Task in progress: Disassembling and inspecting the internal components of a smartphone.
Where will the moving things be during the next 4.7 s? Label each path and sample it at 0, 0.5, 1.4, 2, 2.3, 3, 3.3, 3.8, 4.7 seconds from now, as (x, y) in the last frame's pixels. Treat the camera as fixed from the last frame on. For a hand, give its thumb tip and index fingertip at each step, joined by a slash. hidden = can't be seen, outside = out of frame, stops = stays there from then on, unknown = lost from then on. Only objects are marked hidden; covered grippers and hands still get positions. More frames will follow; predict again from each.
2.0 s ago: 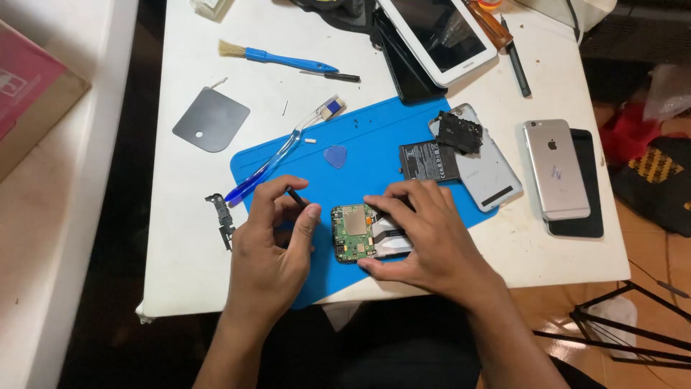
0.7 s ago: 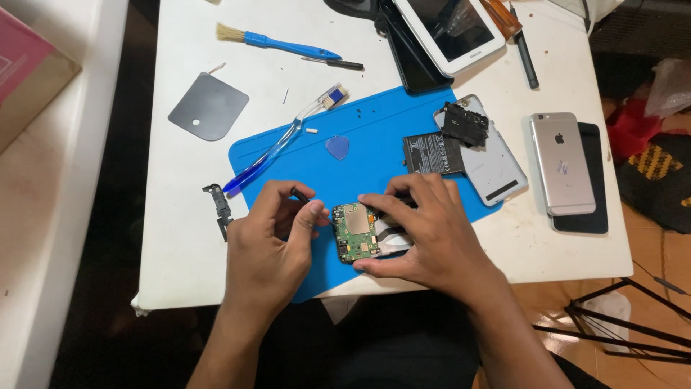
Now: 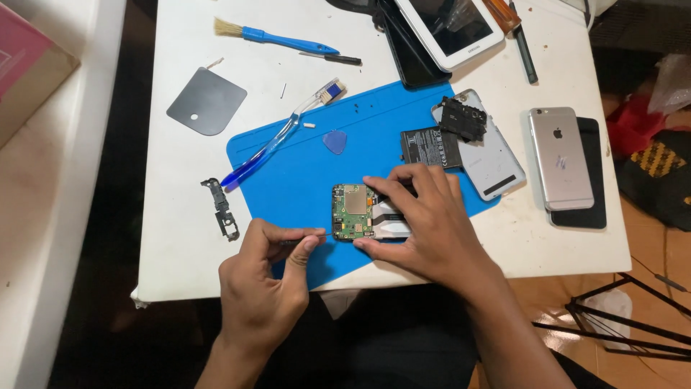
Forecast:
small black screwdriver: (289, 243) hidden hidden hidden hidden hidden hidden hidden (348, 267)
left hand: (314, 239)/(305, 239) (321, 242)/(303, 250) (332, 247)/(316, 247) (334, 247)/(322, 240) (333, 241)/(325, 231) (351, 219)/(334, 231) (352, 216)/(337, 227) (350, 213)/(337, 223) (363, 251)/(355, 260)
right hand: (359, 243)/(366, 179) (358, 244)/(363, 183) (359, 242)/(364, 184) (369, 239)/(368, 191) (381, 226)/(369, 221) (377, 229)/(375, 219) stops

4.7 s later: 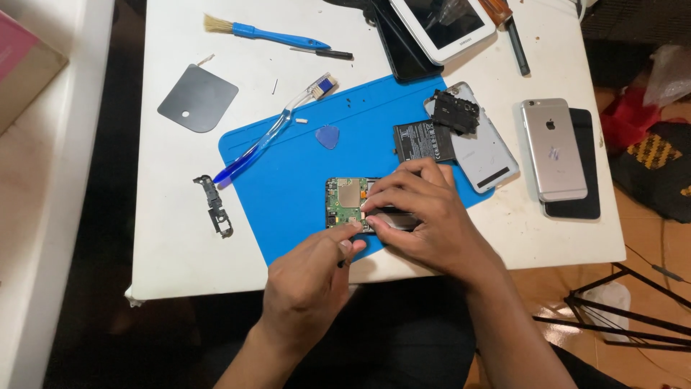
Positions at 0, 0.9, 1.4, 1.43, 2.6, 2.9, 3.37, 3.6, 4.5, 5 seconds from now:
small black screwdriver: (341, 261) (327, 233) (324, 229) (324, 229) (337, 232) (343, 225) (340, 236) (340, 235) hidden hidden
left hand: (356, 245)/(348, 254) (339, 233)/(333, 256) (336, 229)/(329, 256) (335, 229)/(329, 255) (357, 218)/(354, 209) (357, 215)/(356, 218) (357, 219)/(354, 219) (357, 216)/(355, 214) (292, 191)/(309, 179) (339, 197)/(345, 208)
right hand: (368, 219)/(365, 211) (370, 219)/(367, 216) (390, 211)/(376, 213) (390, 211)/(377, 212) (378, 207)/(361, 190) (378, 207)/(361, 190) (380, 208)/(362, 189) (379, 208)/(362, 189) (355, 247)/(381, 192) (349, 245)/(366, 208)

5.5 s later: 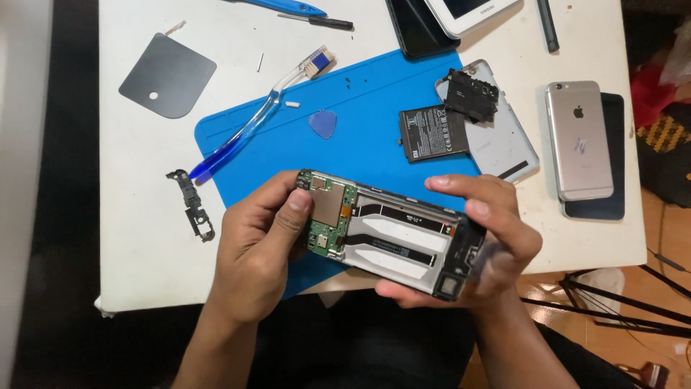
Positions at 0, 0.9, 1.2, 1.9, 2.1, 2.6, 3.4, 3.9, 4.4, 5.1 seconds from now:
opened smartphone chassis: (389, 234) (373, 204) (392, 211) (400, 214) (395, 212) (395, 212) (395, 216) (397, 215) stops
green phone motherboard: (327, 216) (335, 206) (357, 210) (365, 213) (361, 209) (362, 211) (365, 214) (375, 214) (379, 214) (382, 216)
left hand: (305, 193)/(334, 194) (320, 198)/(337, 189) (352, 204)/(363, 186) (340, 202)/(368, 190) (335, 197)/(364, 182) (333, 196)/(364, 192) (338, 200)/(362, 211) (341, 199)/(357, 215) (351, 217)/(365, 185) (353, 219)/(365, 187)
right hand: (381, 287)/(477, 215) (358, 245)/(404, 172) (347, 249)/(366, 164) (349, 248)/(363, 170) (339, 241)/(359, 164) (347, 247)/(357, 182) (346, 245)/(365, 168) (361, 249)/(383, 158) (358, 246)/(381, 170) (364, 240)/(383, 167)

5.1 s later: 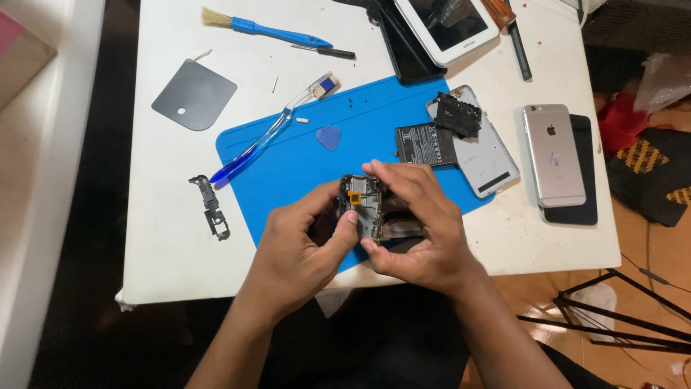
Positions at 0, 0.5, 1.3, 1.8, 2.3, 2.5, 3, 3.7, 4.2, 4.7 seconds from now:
green phone motherboard: (377, 211) (371, 217) (353, 214) stops
left hand: (352, 216)/(362, 188) (355, 217)/(362, 197) (328, 201)/(337, 202) (335, 202)/(337, 215) (338, 198)/(335, 210) (334, 200)/(331, 210) (334, 194)/(327, 212) (323, 198)/(320, 205) (302, 192)/(312, 192) (327, 191)/(326, 193)
right hand: (362, 234)/(378, 167) (364, 247)/(377, 182) (338, 244)/(346, 185) (332, 247)/(338, 187) (333, 244)/(340, 188) (330, 245)/(338, 189) (333, 240)/(334, 187) (340, 240)/(338, 174) (341, 241)/(339, 174) (343, 237)/(338, 185)

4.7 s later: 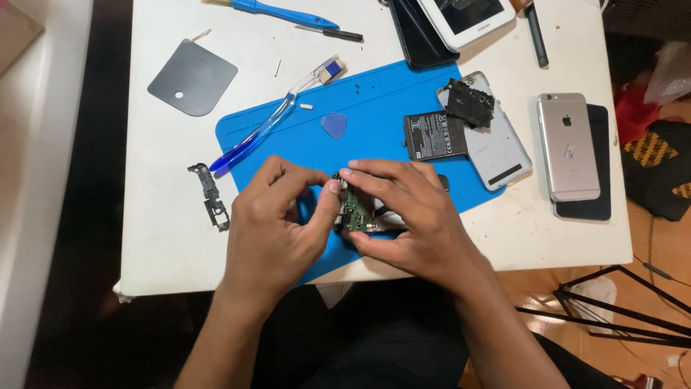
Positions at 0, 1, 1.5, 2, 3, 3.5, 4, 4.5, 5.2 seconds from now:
green phone motherboard: (357, 205) (356, 199) (358, 194) (356, 190) (356, 190) (355, 189) (385, 193) (388, 192) (394, 191)
left hand: (333, 183)/(332, 184) (354, 207)/(333, 217) (351, 195)/(349, 199) (353, 196)/(343, 189) (347, 195)/(342, 189) (347, 191)/(343, 189) (325, 183)/(335, 185) (330, 188)/(337, 177) (333, 192)/(339, 183)
right hand: (348, 230)/(344, 176) (373, 219)/(378, 187) (375, 220)/(385, 189) (376, 221)/(403, 173) (357, 227)/(396, 169) (354, 226)/(401, 155) (364, 229)/(378, 159) (376, 228)/(389, 153) (408, 222)/(409, 155)

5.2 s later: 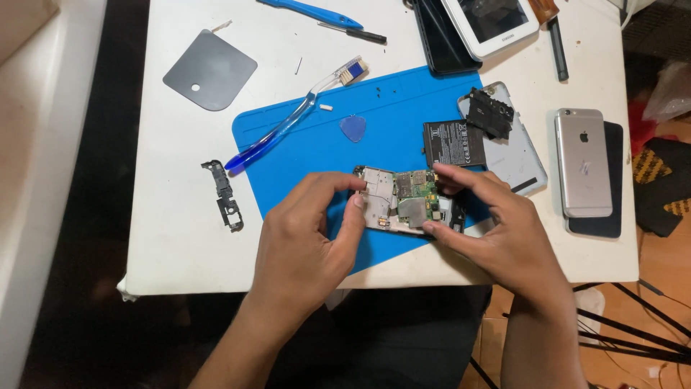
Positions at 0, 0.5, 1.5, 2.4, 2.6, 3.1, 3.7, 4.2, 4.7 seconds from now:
left hand: (359, 198)/(364, 189) (358, 196)/(364, 183) (339, 176)/(338, 175) (339, 176)/(344, 174) (344, 178)/(346, 174) (349, 185)/(350, 176) (343, 183)/(350, 177) (344, 184)/(349, 175) (337, 178)/(345, 173)
right hand: (428, 232)/(434, 163) (401, 240)/(411, 166) (396, 239)/(407, 177) (400, 244)/(420, 169) (403, 239)/(422, 170) (431, 230)/(445, 186) (436, 222)/(439, 193) (434, 223)/(438, 196) (431, 225)/(428, 201)

